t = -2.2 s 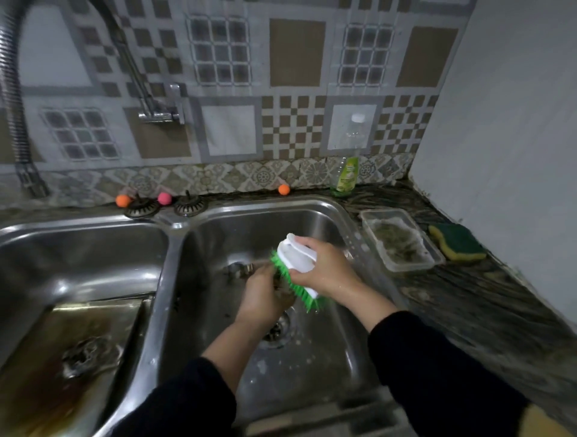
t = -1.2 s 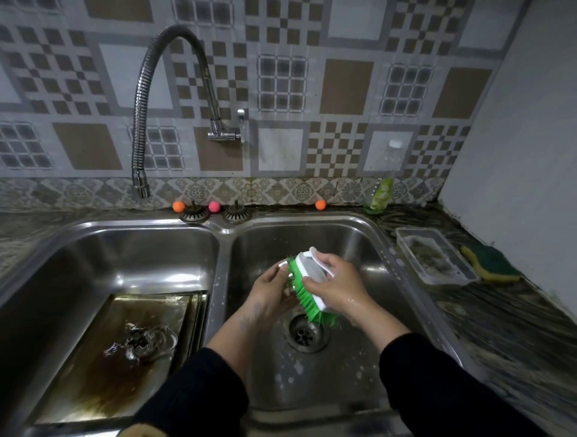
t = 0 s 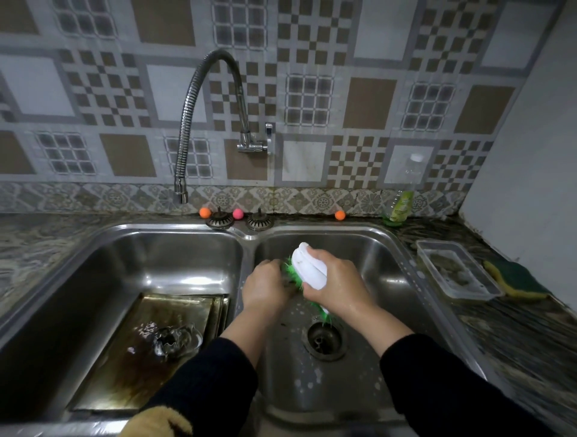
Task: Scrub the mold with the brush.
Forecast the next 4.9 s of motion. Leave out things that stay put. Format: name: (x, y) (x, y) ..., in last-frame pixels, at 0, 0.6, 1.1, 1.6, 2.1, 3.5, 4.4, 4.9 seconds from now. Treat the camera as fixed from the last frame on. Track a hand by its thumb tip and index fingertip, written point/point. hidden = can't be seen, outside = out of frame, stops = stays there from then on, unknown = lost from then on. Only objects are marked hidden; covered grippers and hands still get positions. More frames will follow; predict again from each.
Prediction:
white scrub brush with green bristles: (308, 274) (303, 290) (314, 287) (440, 245) (444, 261) (343, 277) (339, 274) (337, 287)
small metal cookie mold: (285, 274) (167, 334) hidden hidden hidden hidden hidden hidden
small metal cookie mold: (290, 285) (290, 285) (290, 285) (290, 285) (291, 286) (319, 282) (313, 292) (304, 279)
left hand: (293, 281)/(286, 268) (166, 336)/(166, 322) (181, 312)/(178, 310) (289, 275)/(284, 274) (303, 285)/(293, 275) (330, 284)/(327, 272) (320, 296)/(315, 274) (305, 269)/(306, 262)
right hand: (304, 284)/(306, 245) (295, 297)/(302, 263) (305, 297)/(310, 262) (428, 244)/(436, 220) (434, 261)/(445, 241) (336, 277)/(346, 253) (332, 272)/(342, 250) (328, 283)/(336, 259)

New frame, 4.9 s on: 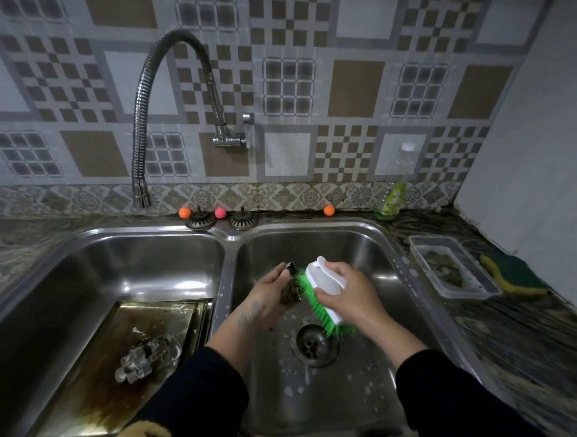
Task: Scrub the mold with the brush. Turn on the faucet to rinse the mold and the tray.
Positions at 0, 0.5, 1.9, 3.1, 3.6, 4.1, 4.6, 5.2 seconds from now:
white scrub brush with green bristles: (323, 292) (319, 281) (508, 358) hidden hidden hidden hidden hidden
small metal cookie mold: (291, 281) (296, 275) (403, 349) (138, 358) hidden hidden hidden hidden
left hand: (289, 272)/(291, 264) (302, 276)/(302, 269) (423, 369)/(412, 335) (124, 378)/(125, 363) (110, 210)/(124, 202) (145, 161)/(133, 121) (157, 167)/(153, 133) (150, 177)/(156, 155)
right hand: (313, 289)/(321, 261) (310, 288)/(319, 256) (508, 364)/(518, 325) (173, 366)/(177, 339) (180, 327)/(183, 313) (229, 151)/(244, 133) (241, 138)/(234, 145) (185, 219)/(172, 225)

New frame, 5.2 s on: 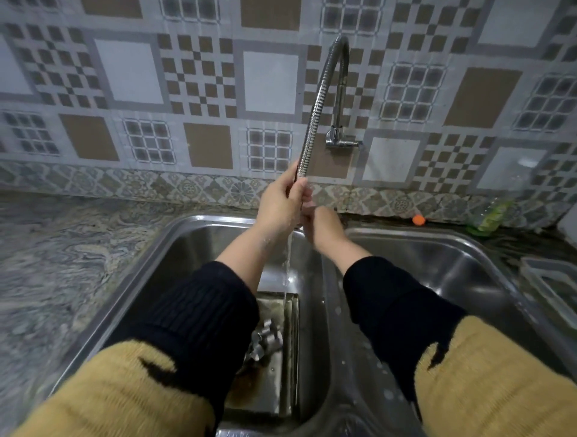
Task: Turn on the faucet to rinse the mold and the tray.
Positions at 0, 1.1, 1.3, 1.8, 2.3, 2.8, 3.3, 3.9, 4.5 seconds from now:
small metal cookie mold: hidden (276, 293) (281, 293) (284, 297) (283, 298) (297, 293) (412, 322) (419, 309) (422, 314)
left hand: (302, 178)/(307, 156) (264, 289)/(282, 293) (285, 300)/(274, 292) (273, 296)/(289, 298) (273, 292)/(271, 285) (278, 291)/(284, 285) (356, 307)/(335, 277) (352, 305)/(334, 276) (274, 327)/(273, 306)
right hand: (306, 218)/(301, 223) (268, 299)/(274, 281) (285, 289)/(278, 276) (289, 298)/(283, 282) (278, 302)/(281, 287) (294, 306)/(288, 280) (404, 334)/(408, 322) (409, 315)/(413, 298) (293, 314)/(285, 311)

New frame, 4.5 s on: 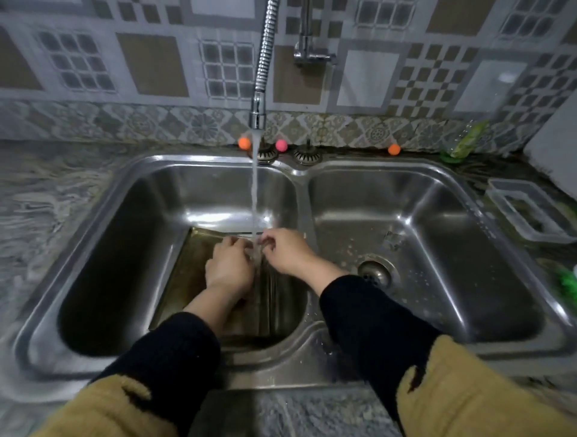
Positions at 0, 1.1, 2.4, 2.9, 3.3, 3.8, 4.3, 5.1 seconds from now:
small metal cookie mold: (256, 248) (254, 246) (404, 253) (405, 246) stops
small metal cookie mold: hidden hidden hidden hidden hidden hidden (232, 272) (242, 251)
left hand: (249, 260)/(248, 240) (240, 224)/(258, 233) (334, 237)/(312, 210) (331, 236)/(313, 209) (333, 239)/(317, 212) (240, 293)/(234, 269) (231, 292)/(228, 273) (242, 234)/(255, 240)
right hand: (267, 246)/(259, 244) (258, 236)/(254, 230) (394, 264)/(403, 261) (396, 256)/(410, 247) (360, 242)/(361, 231) (256, 280)/(245, 267) (252, 277)/(244, 274) (263, 242)/(252, 244)

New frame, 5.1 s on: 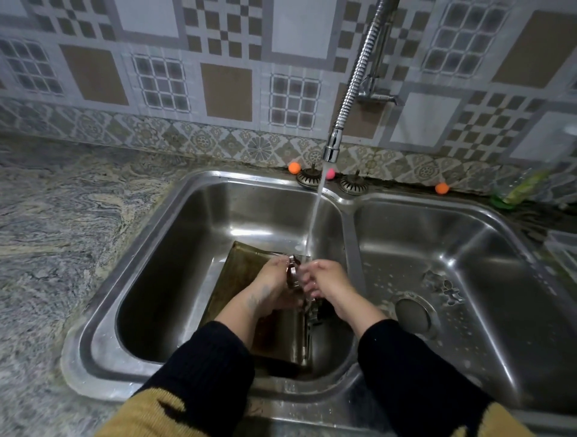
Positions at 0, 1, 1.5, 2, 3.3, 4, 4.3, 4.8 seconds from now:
small metal cookie mold: (295, 275) (402, 259) (463, 291) hidden (458, 306) stops
small metal cookie mold: hidden hidden hidden hidden (301, 279) (297, 268) (301, 263) (325, 252)
left hand: (291, 257)/(301, 265) (367, 252)/(359, 234) (377, 266)/(358, 237) (377, 268)/(359, 240) (300, 281)/(307, 283) (291, 263)/(297, 249) (297, 262)/(291, 247) (317, 260)/(312, 235)
right hand: (309, 267)/(299, 268) (384, 243)/(394, 244) (444, 303)/(449, 293) (425, 288)/(423, 276) (294, 263)/(294, 258) (297, 258)/(298, 262) (308, 261)/(312, 260) (315, 265)/(317, 256)

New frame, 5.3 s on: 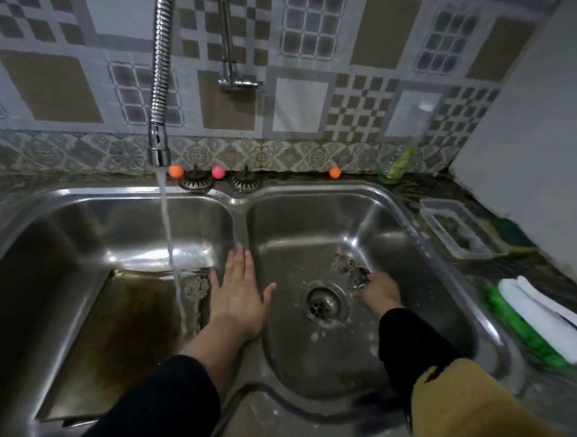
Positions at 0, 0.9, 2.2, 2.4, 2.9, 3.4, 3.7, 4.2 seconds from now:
small metal cookie mold: (362, 288) hidden (361, 312) (361, 312) (361, 312) hidden hidden hidden
small metal cookie mold: hidden hidden (180, 291) (188, 293) (186, 292) (205, 262) (320, 270) (365, 274)
left hand: (272, 276)/(243, 244) (263, 276)/(249, 249) (174, 284)/(194, 290) (184, 277)/(195, 279) (173, 283)/(180, 280) (197, 269)/(197, 244) (272, 273)/(252, 244) (278, 276)/(253, 239)
right hand: (353, 291)/(360, 286) (303, 276)/(309, 257) (173, 300)/(165, 299) (178, 307)/(169, 307) (192, 286)/(184, 283) (205, 275)/(210, 254) (311, 280)/(317, 266) (357, 279)/(369, 266)

